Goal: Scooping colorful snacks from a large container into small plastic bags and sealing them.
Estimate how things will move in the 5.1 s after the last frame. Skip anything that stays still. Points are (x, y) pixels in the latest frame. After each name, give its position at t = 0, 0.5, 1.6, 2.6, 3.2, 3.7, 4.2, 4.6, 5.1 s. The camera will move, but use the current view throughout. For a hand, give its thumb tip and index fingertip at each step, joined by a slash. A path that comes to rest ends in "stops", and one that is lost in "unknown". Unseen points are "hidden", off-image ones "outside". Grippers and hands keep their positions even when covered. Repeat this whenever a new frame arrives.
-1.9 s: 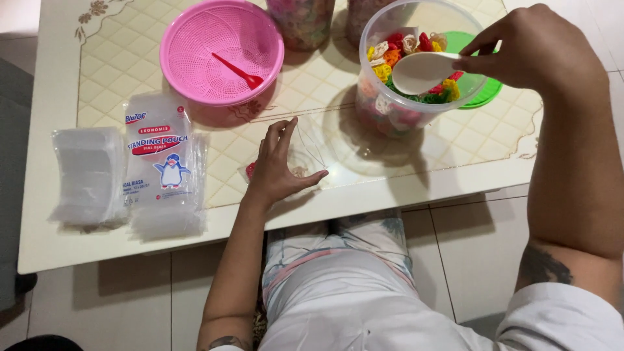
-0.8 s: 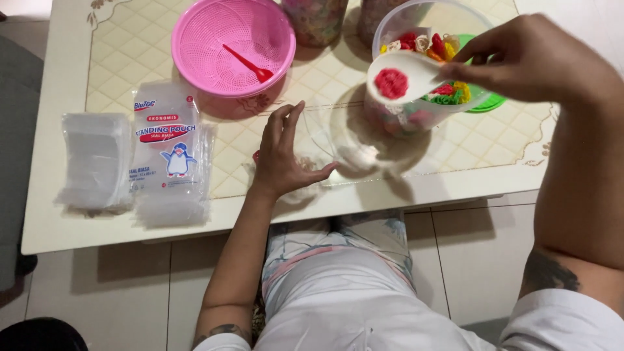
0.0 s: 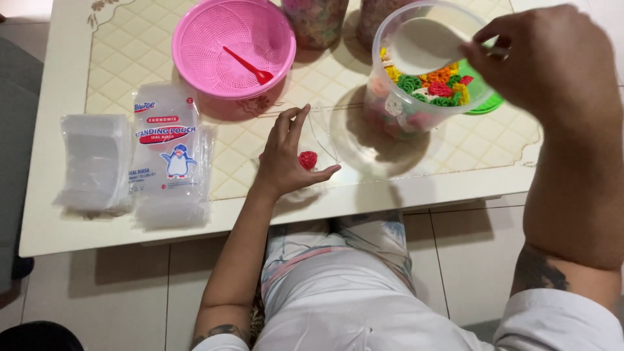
white plastic spoon: (434, 47) (441, 59) (440, 59) (420, 53) (429, 84) (426, 85) (409, 78) (414, 73) (415, 73)
green round snack: (409, 84) (409, 84) (412, 65) (319, 149) (315, 145) (313, 147) (316, 147) (313, 145) (319, 141)
left hand: (338, 168)/(308, 106) (336, 169)/(310, 109) (338, 171)/(313, 111) (345, 170)/(318, 115) (340, 167)/(312, 111) (339, 169)/(311, 112) (341, 170)/(315, 114) (338, 168)/(311, 111) (346, 165)/(314, 106)
right hand: (466, 50)/(483, 47) (470, 58)/(484, 54) (467, 60)/(484, 69) (449, 48)/(472, 54) (450, 85)/(462, 75) (440, 84)/(453, 73) (426, 79)/(440, 70) (436, 72)/(453, 76) (442, 68)/(470, 78)

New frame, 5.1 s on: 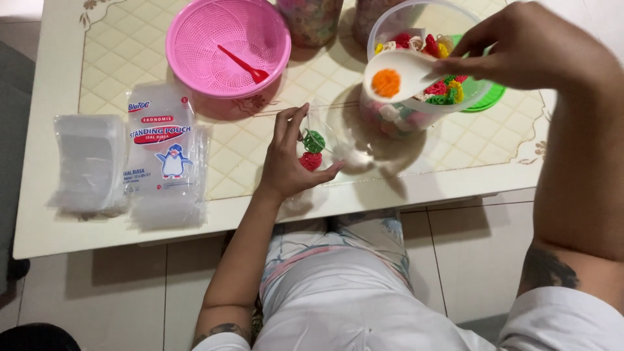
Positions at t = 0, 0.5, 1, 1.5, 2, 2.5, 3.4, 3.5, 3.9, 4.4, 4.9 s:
white plastic spoon: (409, 72) (360, 111) (433, 53) (428, 63) (424, 67) (424, 76) (421, 65) (402, 81) (356, 113) (433, 58) (444, 75)
clear plastic snack pouch: (307, 155) (307, 150) (302, 155) (302, 157) (303, 157) (304, 158) (303, 152) (306, 150) (311, 149) (296, 144) (294, 150)
green round snack: (314, 141) (311, 135) (305, 142) (306, 144) (308, 143) (307, 144) (306, 135) (309, 132) (311, 131) (292, 130) (296, 130)
orange round snack: (386, 83) (313, 151) (306, 154) (308, 153) (308, 152) (308, 154) (308, 145) (310, 144) (310, 143) (295, 135) (298, 138)
green round snack: hidden hidden (403, 85) (403, 85) (403, 85) (407, 90) (392, 75) (374, 93) (326, 148) (299, 144) (296, 146)
left hand: (341, 165)/(308, 106) (345, 160)/(309, 100) (335, 165)/(305, 106) (336, 169)/(307, 111) (336, 169)/(308, 111) (335, 170)/(307, 112) (341, 163)/(305, 100) (345, 163)/(307, 98) (346, 160)/(308, 95) (328, 142)/(280, 99) (299, 120)/(280, 113)
right hand: (436, 68)/(464, 78) (385, 103)/(413, 102) (461, 50)/(483, 54) (447, 59)/(471, 55) (444, 69)/(461, 67) (446, 74)/(462, 67) (451, 62)/(474, 77) (433, 76)/(451, 82) (382, 109)/(404, 109) (459, 66)/(472, 69) (443, 74)/(447, 79)

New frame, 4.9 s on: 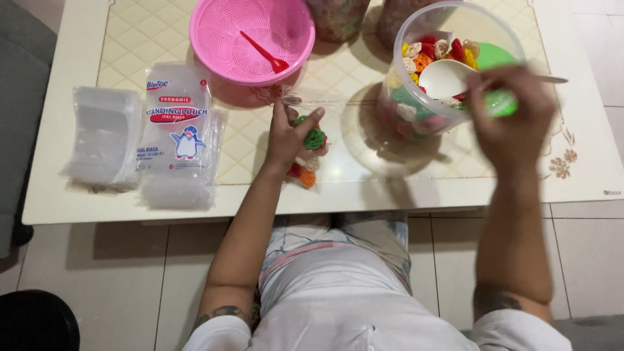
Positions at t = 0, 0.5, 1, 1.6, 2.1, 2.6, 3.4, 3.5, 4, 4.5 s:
clear plastic snack pouch: (311, 140) (327, 139) (322, 141) (324, 141) (325, 138) (325, 137) (325, 137) (326, 136) (327, 134) (323, 139)
green round snack: (313, 137) (332, 134) stops
left hand: (319, 111)/(300, 103) (313, 125)/(315, 110) (326, 141)/(325, 126) (321, 134)/(321, 126) stops
right hand: (472, 76)/(476, 82) (317, 152)/(330, 136) (316, 154)/(324, 143) (314, 155)/(324, 140) (322, 145)/(331, 131) (322, 144)/(331, 131) (323, 144)/(333, 130) (323, 144)/(333, 130) (323, 143)/(331, 126) (322, 145)/(330, 133)

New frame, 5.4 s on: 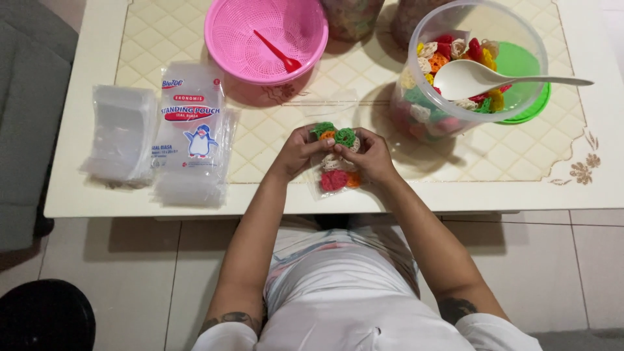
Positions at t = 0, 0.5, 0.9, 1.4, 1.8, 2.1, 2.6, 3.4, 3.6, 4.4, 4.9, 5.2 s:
green round snack: (324, 129) (323, 125) (324, 125) (320, 128) (320, 126) (318, 126) (314, 128) (313, 125) (316, 126) (315, 130) (311, 130) (325, 121)
orange round snack: (328, 137) (324, 134) (327, 135) (323, 138) (323, 136) (321, 135) (318, 135) (316, 132) (317, 134) (322, 143) (318, 147) (325, 135)
left hand: (336, 143)/(335, 133) (338, 139)/(333, 134) (342, 136)/(332, 136) (335, 147)/(332, 137) (337, 141)/(332, 132) (335, 138)/(330, 135) (337, 142)/(331, 134) (329, 133)/(329, 124) (331, 135)/(330, 124) (328, 131)/(330, 128) (322, 137)/(323, 126) (326, 134)/(327, 121)

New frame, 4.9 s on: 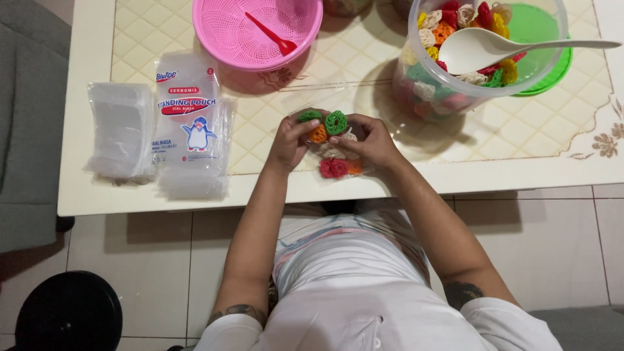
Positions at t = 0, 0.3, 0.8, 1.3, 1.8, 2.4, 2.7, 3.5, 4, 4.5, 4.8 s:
clear plastic snack pouch: (328, 130) (335, 120) (324, 98) (327, 102) (324, 109) (320, 110) (318, 110) (314, 112) (314, 111) (314, 101) (313, 102)
green round snack: (309, 116) (323, 105) (311, 79) (312, 86) (308, 99) (305, 93) (303, 94) (294, 107) (294, 106) (296, 86) (298, 86)
orange round snack: (318, 134) (324, 120) (312, 95) (315, 99) (311, 110) (308, 106) (305, 107) (303, 118) (303, 118) (302, 103) (301, 102)
green round snack: (335, 123) (345, 112) (332, 93) (336, 91) (332, 106) (327, 105) (326, 106) (319, 109) (319, 109) (319, 95) (320, 98)
left hand: (321, 122)/(322, 110) (326, 119)/(326, 105) (331, 127)/(320, 102) (338, 122)/(334, 111) (338, 131)/(330, 113) (326, 112)/(327, 110) (321, 112)/(316, 102) (315, 107)/(310, 124) (321, 96)/(319, 105) (325, 113)/(325, 102) (312, 118)/(315, 98)
right hand: (326, 144)/(331, 125) (340, 127)/(344, 115) (334, 127)/(340, 120) (338, 124)/(349, 123) (336, 127)/(343, 132) (336, 138)/(342, 135) (332, 139)/(340, 133) (343, 122)/(349, 115) (343, 120)/(342, 115) (340, 132)/(342, 115) (346, 132)/(343, 123)

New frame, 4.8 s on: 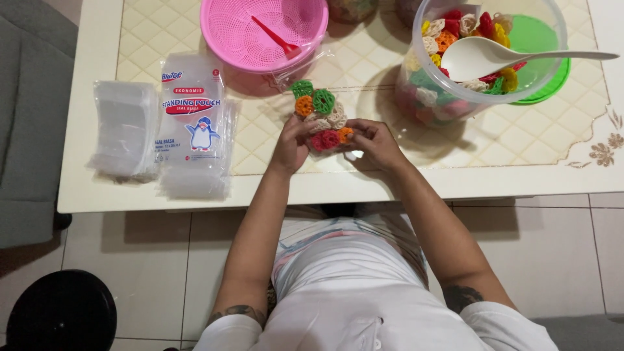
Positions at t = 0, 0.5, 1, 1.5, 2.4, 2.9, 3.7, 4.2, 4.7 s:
clear plastic snack pouch: (316, 105) (321, 104) (324, 105) (323, 107) (328, 114) (319, 124) stops
green round snack: (302, 89) (306, 88) (308, 89) (309, 91) (314, 98) (303, 113) (304, 109) (309, 108) (311, 110)
orange round snack: (304, 105) (309, 105) (312, 105) (311, 107) (316, 115) (310, 129) stops
green round snack: (323, 101) (329, 99) (332, 100) (331, 103) (337, 110) (327, 120) stops
left hand: (315, 120)/(318, 102) (307, 120)/(313, 113) (325, 133)/(329, 99) (328, 129)/(326, 103) (323, 123)/(330, 111) (318, 112)/(319, 112) (303, 113)/(316, 109) (300, 104)/(326, 106) (303, 106)/(325, 108)
right hand: (348, 136)/(345, 127) (337, 144)/(348, 116) (351, 122)/(352, 111) (350, 125)/(352, 114) (342, 116)/(348, 120) (334, 125)/(343, 124) (343, 120)/(347, 124) (460, 57)/(478, 37) (513, 58)/(527, 61)

